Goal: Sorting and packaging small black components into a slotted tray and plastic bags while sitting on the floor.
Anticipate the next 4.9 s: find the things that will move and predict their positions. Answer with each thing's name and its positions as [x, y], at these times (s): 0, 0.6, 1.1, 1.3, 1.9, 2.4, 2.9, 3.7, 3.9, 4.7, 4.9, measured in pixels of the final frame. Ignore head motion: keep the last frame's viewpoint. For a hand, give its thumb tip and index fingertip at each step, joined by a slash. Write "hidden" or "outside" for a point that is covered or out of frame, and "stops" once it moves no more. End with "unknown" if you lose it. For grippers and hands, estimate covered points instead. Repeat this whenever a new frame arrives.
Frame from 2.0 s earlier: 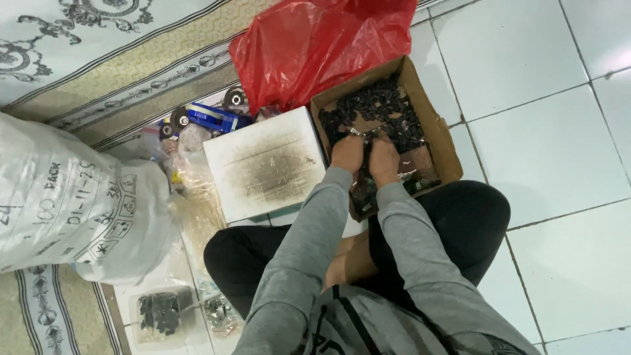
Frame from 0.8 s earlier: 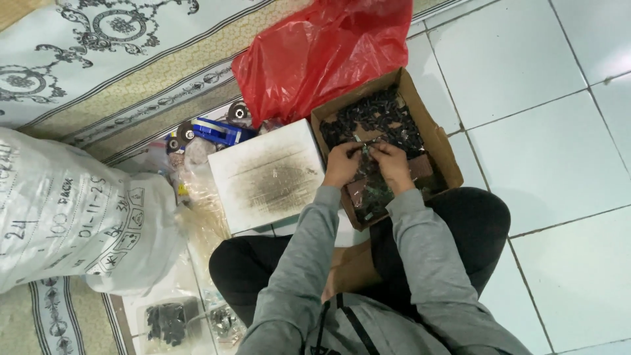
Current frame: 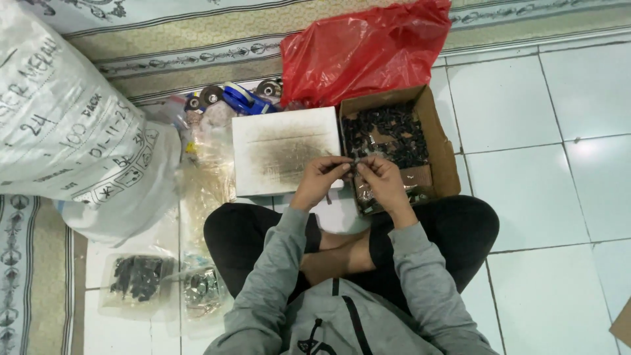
small black clip: [355, 163] [349, 172] [344, 182] [342, 182] [330, 136] [324, 125] stops
left hand: [348, 166]/[351, 160] [341, 177]/[345, 172] [337, 185]/[337, 181] [336, 184]/[336, 181] [306, 171]/[306, 163] [300, 171]/[305, 164] [307, 175]/[312, 168] [322, 172]/[324, 166] [342, 167]/[345, 161] [387, 156]/[386, 152] [388, 156]/[387, 153]
right hand: [359, 167]/[357, 167] [348, 177]/[347, 179] [343, 184]/[343, 187] [338, 185]/[339, 187] [324, 138]/[324, 136] [318, 126]/[316, 124] [392, 137]/[399, 132] [401, 152]/[402, 149] [399, 147]/[399, 144] [385, 156]/[387, 156] [384, 154]/[388, 155]

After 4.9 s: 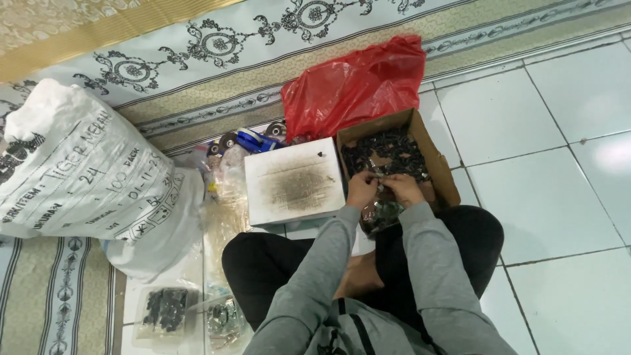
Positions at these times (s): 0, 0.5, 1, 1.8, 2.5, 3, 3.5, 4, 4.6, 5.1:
small black clip: hidden hidden [327, 212] [315, 218] [308, 162] [310, 161] stops
left hand: [376, 180]/[376, 178] [369, 187]/[367, 180] [317, 216]/[321, 210] [303, 223]/[305, 218] [282, 218]/[285, 212] [278, 218]/[281, 213] [288, 217]/[291, 212] [383, 209]/[385, 203] [384, 190]/[383, 183] [384, 185]/[386, 181]
right hand: [377, 179]/[382, 180] [398, 181]/[401, 181] [340, 212]/[338, 217] [307, 223]/[308, 223] [299, 166]/[299, 162] [301, 167]/[302, 163] [375, 154]/[380, 147] [399, 175]/[400, 171] [407, 171]/[407, 165] [396, 171]/[397, 170]

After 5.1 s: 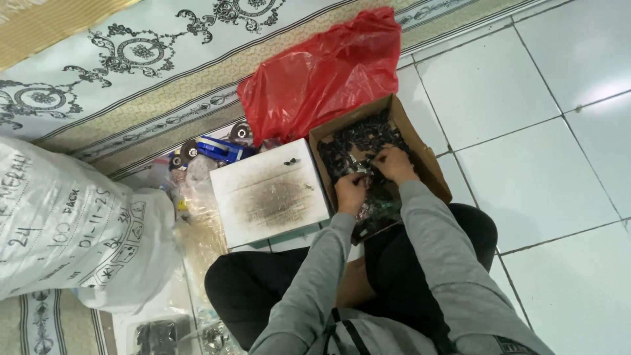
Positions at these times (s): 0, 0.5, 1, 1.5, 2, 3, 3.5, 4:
small black clip: hidden hidden hidden hidden [318, 196] [305, 200] [270, 161] [275, 160]
left hand: [363, 179]/[365, 175] [366, 179]/[365, 174] [361, 180]/[361, 178] [343, 180]/[344, 177] [302, 214]/[302, 206] [288, 219]/[288, 210] [244, 238]/[245, 229] [243, 239]/[245, 234]
right hand: [374, 160]/[376, 158] [367, 169]/[366, 166] [364, 173]/[366, 170] [372, 165]/[377, 163] [317, 204]/[318, 204] [291, 215]/[295, 210] [256, 174]/[255, 169] [260, 173]/[260, 168]

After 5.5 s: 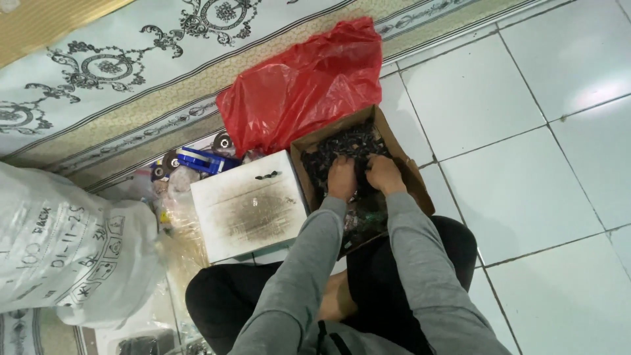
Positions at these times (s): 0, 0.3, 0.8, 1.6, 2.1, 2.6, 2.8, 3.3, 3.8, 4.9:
small black clip: hidden hidden hidden [294, 241] [271, 241] [227, 192] [230, 183] [234, 185] [240, 190] [240, 190]
left hand: [350, 167]/[350, 165] [359, 171]/[361, 163] [350, 180]/[352, 177] [286, 253]/[287, 244] [267, 248]/[269, 240] [229, 254]/[230, 247] [226, 253]/[228, 246] [220, 258]/[224, 252] [225, 259]/[227, 254] [323, 194]/[323, 187]
right hand: [370, 171]/[370, 163] [368, 167]/[370, 163] [374, 168]/[374, 176] [300, 244]/[299, 242] [273, 245]/[274, 241] [226, 192]/[224, 189] [229, 185]/[227, 182] [234, 188]/[234, 185] [234, 184]/[234, 178] [363, 189]/[370, 181]

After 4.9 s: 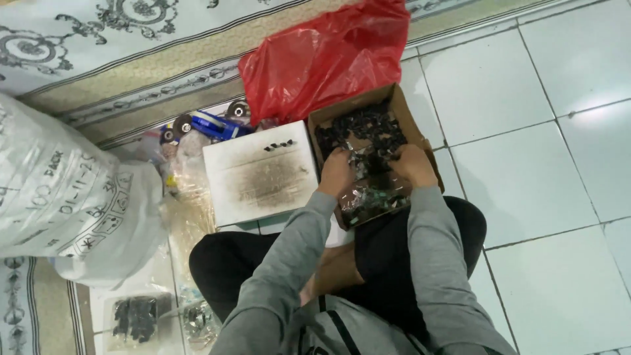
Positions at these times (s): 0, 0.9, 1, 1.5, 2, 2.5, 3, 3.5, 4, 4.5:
small black clip: hidden hidden hidden hidden [353, 162] [341, 180] [329, 191] [308, 196] [252, 151] [257, 150]
left hand: [352, 162]/[351, 156] [377, 153]/[375, 152] [381, 150]/[377, 150] [365, 163]/[365, 164] [348, 173]/[349, 166] [336, 191]/[335, 184] [323, 199]/[325, 193] [298, 202]/[302, 196] [258, 216]/[258, 209] [255, 216]/[257, 211]
right hand: [390, 162]/[396, 157] [381, 149]/[383, 150] [380, 150]/[384, 152] [392, 158]/[391, 165] [362, 159]/[362, 162] [344, 183]/[345, 187] [329, 194]/[330, 199] [303, 201]/[307, 198] [248, 156]/[248, 154] [254, 157]/[253, 152]

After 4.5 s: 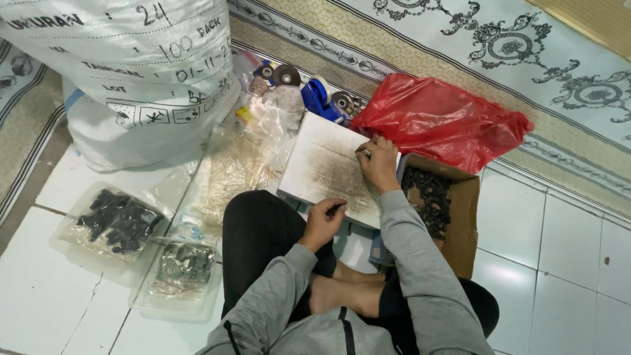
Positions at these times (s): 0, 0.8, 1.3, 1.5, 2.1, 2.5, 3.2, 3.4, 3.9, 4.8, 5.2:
small black clip: hidden hidden hidden hidden hidden hidden hidden hidden [429, 243] [366, 225] [380, 164]
left hand: [342, 208]/[345, 205] [417, 238]/[421, 235] [441, 214]/[441, 209] [449, 210]/[451, 202] [444, 217]/[444, 215] [441, 223]/[441, 221] [438, 237]/[436, 235] [449, 239]/[446, 233] [427, 249]/[427, 242] [365, 230]/[366, 219] [346, 213]/[347, 207]
right hand: [357, 155]/[360, 151] [462, 244]/[466, 247] [451, 237]/[451, 233] [452, 232]/[450, 230] [461, 225]/[457, 221] [457, 226]/[452, 226] [448, 235]/[445, 235] [458, 232]/[452, 231] [430, 244]/[426, 243] [373, 227]/[373, 225] [373, 165]/[375, 161]

